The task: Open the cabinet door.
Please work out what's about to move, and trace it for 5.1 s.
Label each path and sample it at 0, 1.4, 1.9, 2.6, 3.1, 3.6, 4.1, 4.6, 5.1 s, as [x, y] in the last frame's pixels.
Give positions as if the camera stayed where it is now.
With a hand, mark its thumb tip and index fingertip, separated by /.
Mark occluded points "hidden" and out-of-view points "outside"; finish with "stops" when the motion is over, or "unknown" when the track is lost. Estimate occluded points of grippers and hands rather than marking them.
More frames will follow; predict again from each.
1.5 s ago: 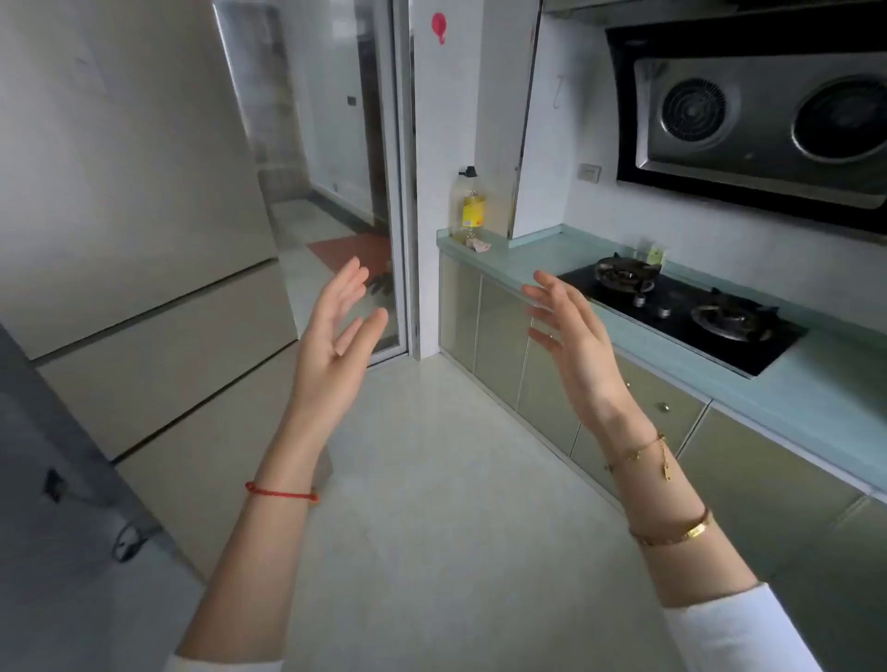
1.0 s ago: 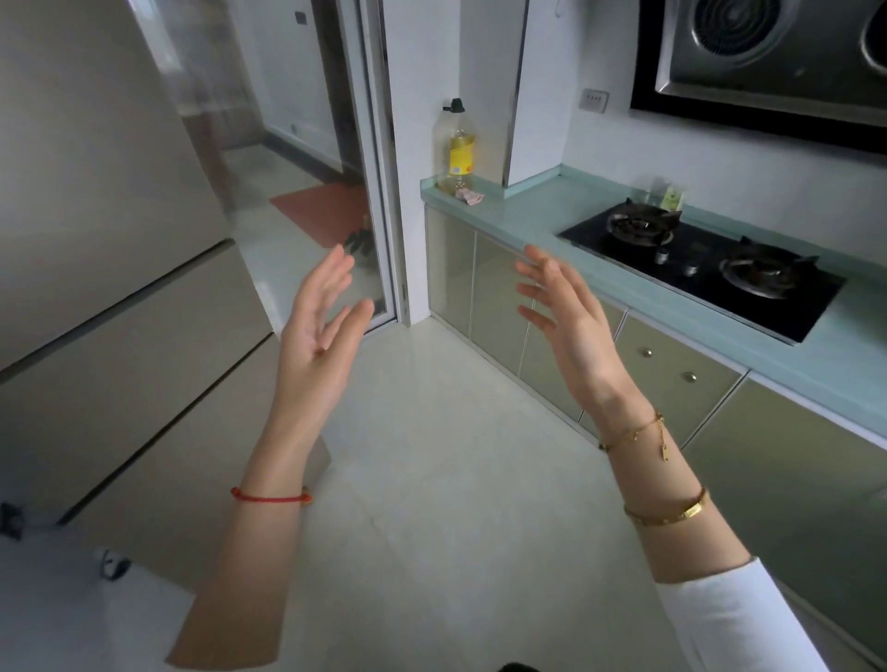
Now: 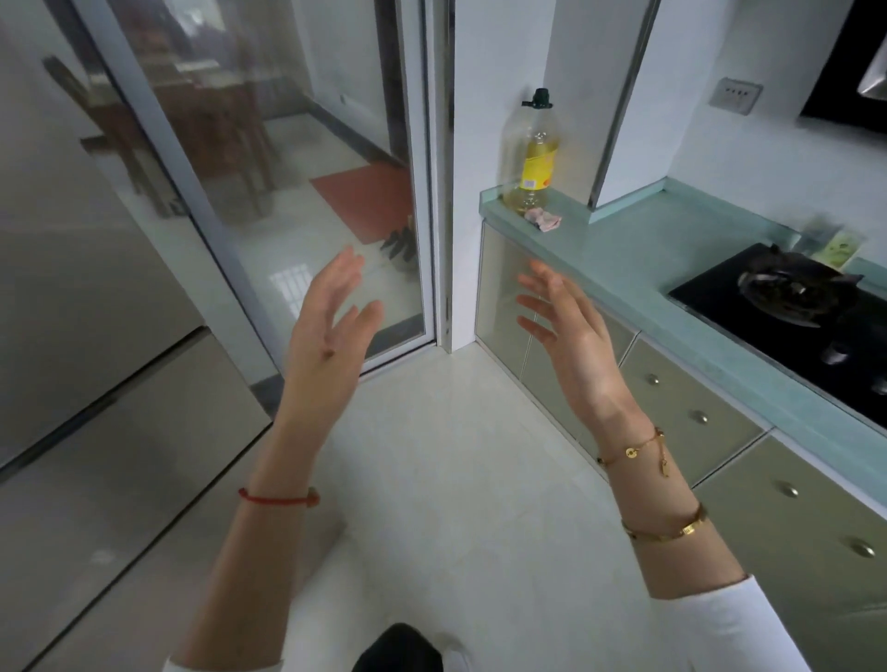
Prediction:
left hand: [376, 305]/[363, 261] [460, 135]/[461, 114] [482, 120]/[485, 103] [490, 148]/[500, 135] [502, 227]/[511, 216] [522, 263]/[529, 252] [527, 264]/[535, 254] [516, 272]/[525, 257] [487, 274]/[500, 262]
right hand: [552, 276]/[526, 263] [543, 134]/[535, 134] [549, 121]/[544, 120] [540, 162]/[541, 163] [535, 237]/[536, 233] [534, 272]/[536, 267] [540, 274]/[542, 268] [538, 274]/[545, 268] [506, 272]/[503, 267]

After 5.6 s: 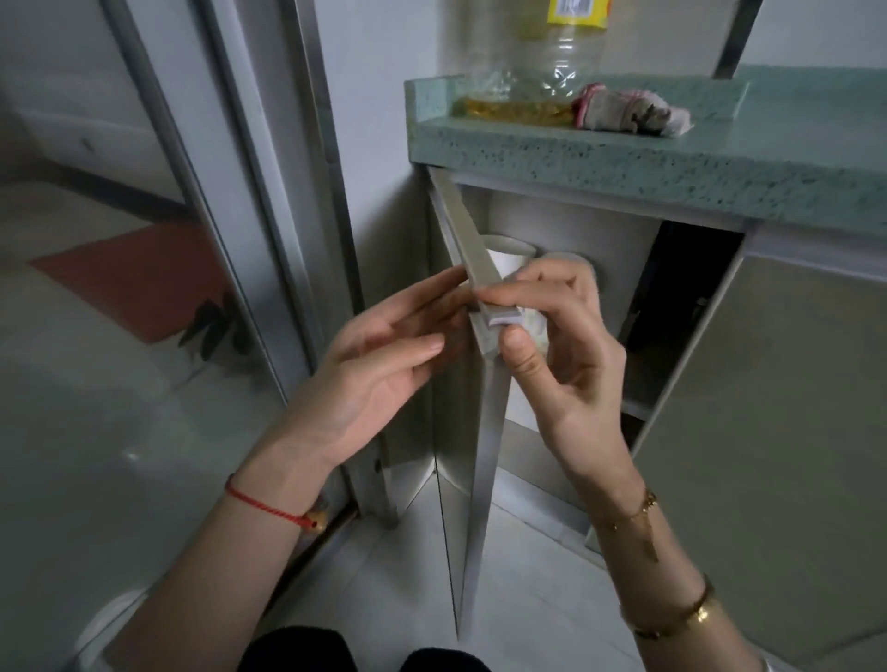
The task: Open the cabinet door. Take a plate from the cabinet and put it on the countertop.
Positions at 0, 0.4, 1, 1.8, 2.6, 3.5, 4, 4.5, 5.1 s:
olive green cabinet door: [464, 409] [386, 426] [346, 371] [342, 451] stops
olive green cabinet door: [769, 457] [769, 457] [769, 457] [769, 457] [828, 442] outside outside outside outside
left hand: [444, 343]/[463, 276] [334, 388]/[301, 309] [196, 350]/[158, 308] [409, 340]/[400, 309] [747, 293]/[733, 260] outside outside unknown
right hand: [502, 316]/[482, 295] [302, 328]/[296, 287] [169, 287]/[162, 245] [441, 291]/[440, 265] [762, 280]/[795, 233] outside unknown

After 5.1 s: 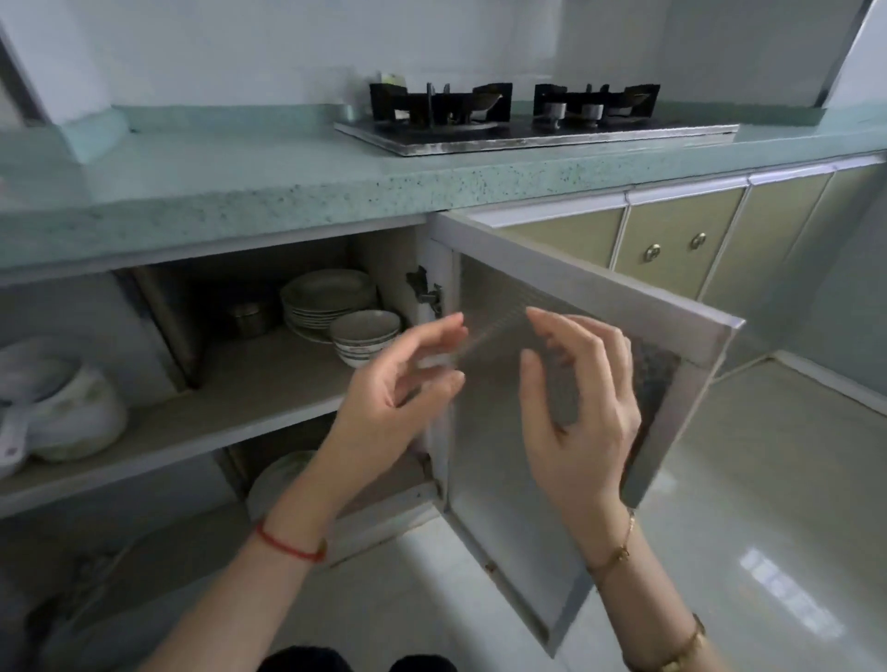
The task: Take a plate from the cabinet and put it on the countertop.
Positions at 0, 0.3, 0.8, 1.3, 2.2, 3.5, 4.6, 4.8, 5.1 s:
white plate with green leaf pattern: [287, 485] [287, 485] [287, 485] [297, 492] [305, 495] [273, 525] hidden hidden hidden
left hand: [460, 374]/[462, 318] [309, 399]/[305, 362] [262, 508]/[259, 488] [254, 511]/[249, 502] [260, 518]/[257, 507] [168, 559]/[164, 524] unknown
right hand: [540, 350]/[540, 319] [400, 384]/[398, 359] [347, 460]/[347, 447] [328, 478]/[331, 472] [336, 482]/[341, 475] [336, 485]/[337, 476] unknown

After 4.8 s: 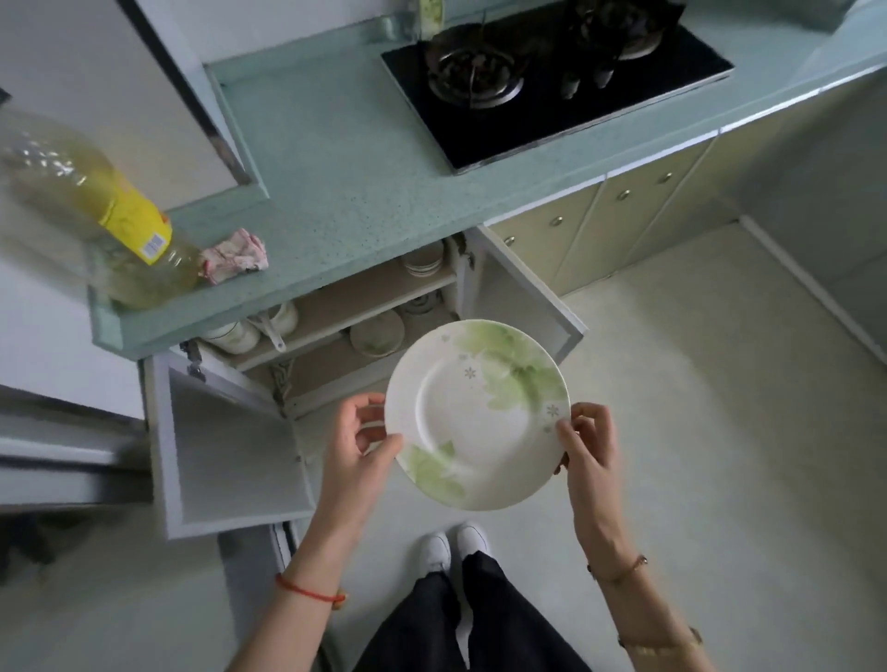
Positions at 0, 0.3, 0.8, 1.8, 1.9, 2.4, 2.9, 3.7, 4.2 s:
white plate with green leaf pattern: [478, 414] [557, 438] [786, 406] outside outside outside outside outside outside
left hand: [402, 438]/[390, 402] [467, 434]/[468, 391] [682, 369]/[693, 329] outside outside outside outside outside outside
right hand: [560, 420]/[564, 426] [647, 474]/[652, 477] [879, 479]/[886, 480] outside outside outside outside outside outside

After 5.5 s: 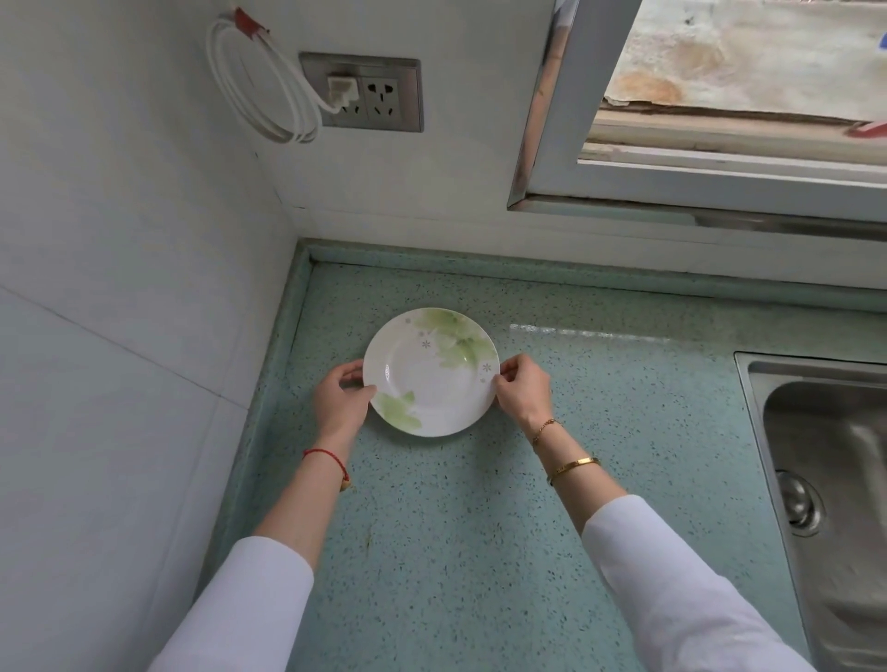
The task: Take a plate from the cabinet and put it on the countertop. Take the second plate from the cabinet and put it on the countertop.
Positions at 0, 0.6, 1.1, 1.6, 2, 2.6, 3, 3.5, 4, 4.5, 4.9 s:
left hand: [373, 392]/[367, 367] [353, 407]/[341, 378] [327, 563]/[310, 520] outside unknown
right hand: [504, 379]/[500, 373] [517, 393]/[511, 383] [519, 496]/[509, 470] outside unknown

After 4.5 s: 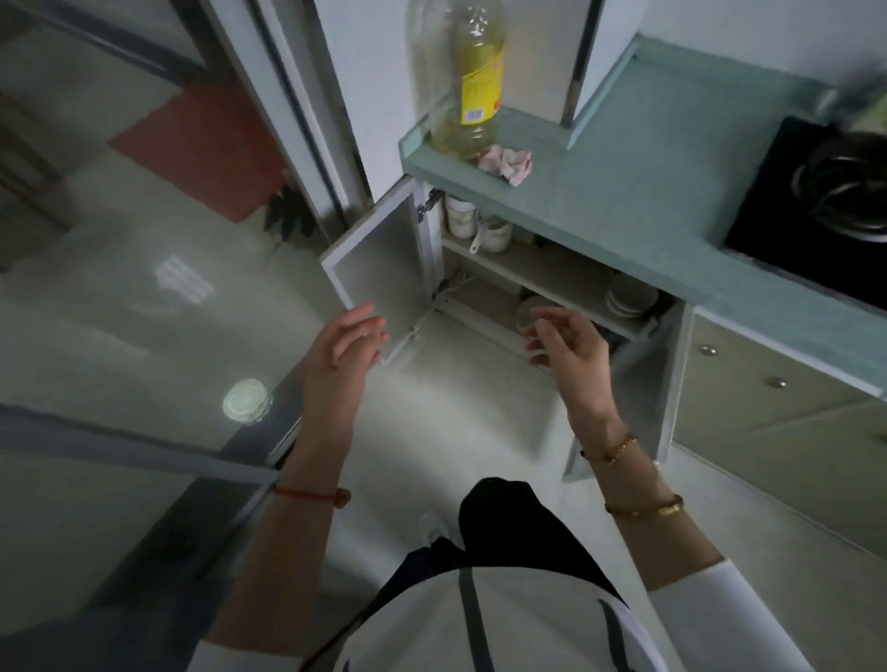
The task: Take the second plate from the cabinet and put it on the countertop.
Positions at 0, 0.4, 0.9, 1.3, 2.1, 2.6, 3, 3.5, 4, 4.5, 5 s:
white plate with green leaf pattern: [534, 316] [534, 316] [534, 316] [534, 316] [534, 316] [538, 318] [538, 318] [532, 318] [511, 325] [508, 293] [548, 230]
left hand: [380, 336]/[377, 313] [446, 239]/[450, 216] [484, 206]/[491, 190] [487, 279]/[494, 269] [507, 313]/[510, 307] [522, 313]/[521, 307] [518, 316]/[521, 308] [510, 315]/[512, 314] [482, 322]/[484, 311] [474, 290]/[476, 276] [502, 226]/[515, 200]
right hand: [543, 327]/[536, 318] [583, 275]/[579, 268] [578, 240]/[576, 236] [548, 306]/[547, 302] [552, 336]/[555, 336] [554, 332]/[564, 332] [556, 335]/[565, 334] [553, 334]/[554, 334] [534, 345]/[537, 343] [538, 326]/[543, 321] [584, 290]/[588, 279]

